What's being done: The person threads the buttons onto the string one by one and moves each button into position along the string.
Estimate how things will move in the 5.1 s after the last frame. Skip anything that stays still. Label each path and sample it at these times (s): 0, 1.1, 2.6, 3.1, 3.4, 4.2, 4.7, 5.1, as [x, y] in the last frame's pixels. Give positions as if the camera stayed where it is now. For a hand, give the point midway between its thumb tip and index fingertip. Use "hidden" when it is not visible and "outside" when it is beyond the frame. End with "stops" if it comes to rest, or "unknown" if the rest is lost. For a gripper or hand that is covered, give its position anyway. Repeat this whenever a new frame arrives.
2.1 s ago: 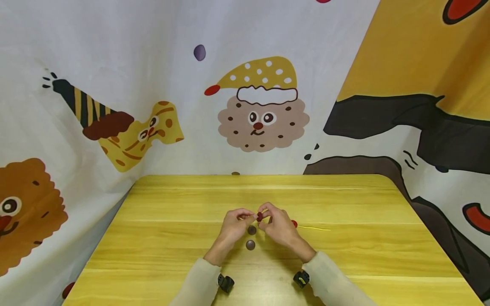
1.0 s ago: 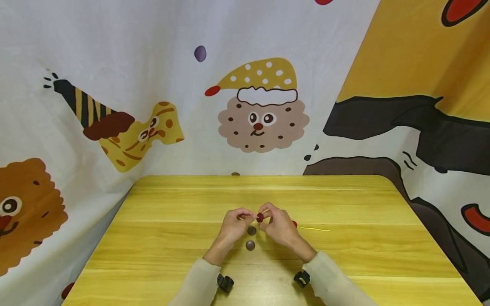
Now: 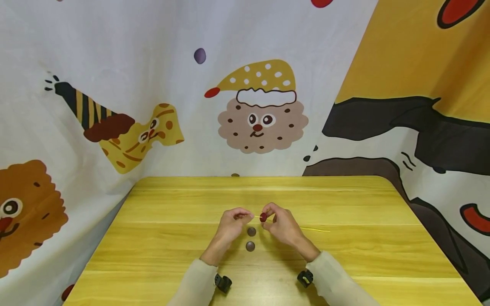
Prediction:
yellow string: [302, 228] [306, 229] [262, 217] stops
dark red button: [263, 218] [265, 218] [273, 219] [276, 220] [278, 221] [280, 222] stops
right hand: [263, 221] [265, 221] [274, 222] [277, 223] [278, 225] [281, 226] stops

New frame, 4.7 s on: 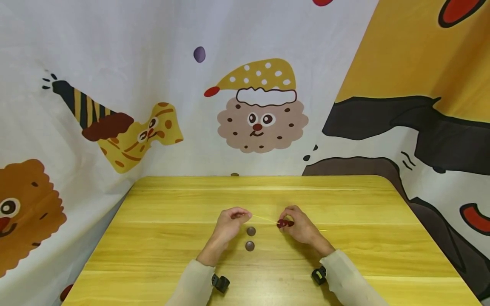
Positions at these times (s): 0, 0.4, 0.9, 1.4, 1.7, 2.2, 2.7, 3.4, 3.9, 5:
right hand: [282, 227] [283, 228] [283, 228] [283, 228] [280, 227] [271, 215] [262, 219] [259, 224] [262, 224] [263, 224]

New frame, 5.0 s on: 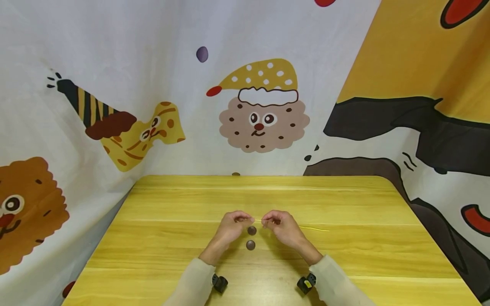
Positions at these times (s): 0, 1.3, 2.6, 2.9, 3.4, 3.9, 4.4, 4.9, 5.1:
yellow string: [260, 221] [300, 226] [299, 226] [299, 226] [299, 225] [299, 226] [300, 226] [303, 227] [306, 227]
left hand: [255, 221] [255, 230] [253, 233] [253, 233] [253, 234] [253, 235] [253, 234] [251, 229] [250, 226]
right hand: [264, 224] [266, 234] [265, 238] [265, 238] [265, 237] [265, 238] [264, 236] [266, 230] [266, 225]

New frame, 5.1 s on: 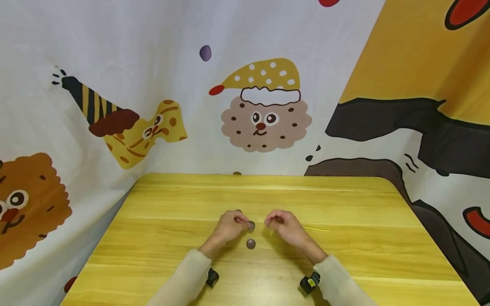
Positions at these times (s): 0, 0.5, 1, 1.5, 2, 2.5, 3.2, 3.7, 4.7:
brown round button: [251, 225] [249, 220] [249, 218] [250, 214] [252, 213] [253, 214] [254, 215] stops
left hand: [251, 225] [249, 220] [248, 218] [250, 214] [251, 214] [253, 214] [255, 216] stops

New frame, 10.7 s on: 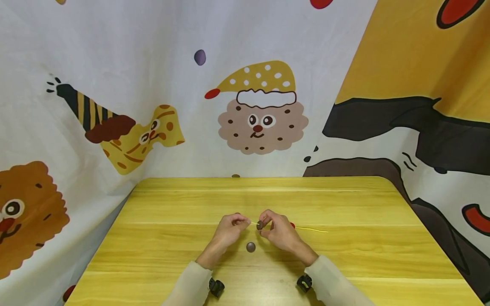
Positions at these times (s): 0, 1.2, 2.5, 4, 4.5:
yellow string: [299, 228] [303, 228] [257, 223] stops
brown round button: [260, 225] [263, 223] [269, 224] [275, 226] [275, 227]
right hand: [260, 229] [264, 228] [270, 228] [277, 230] [276, 230]

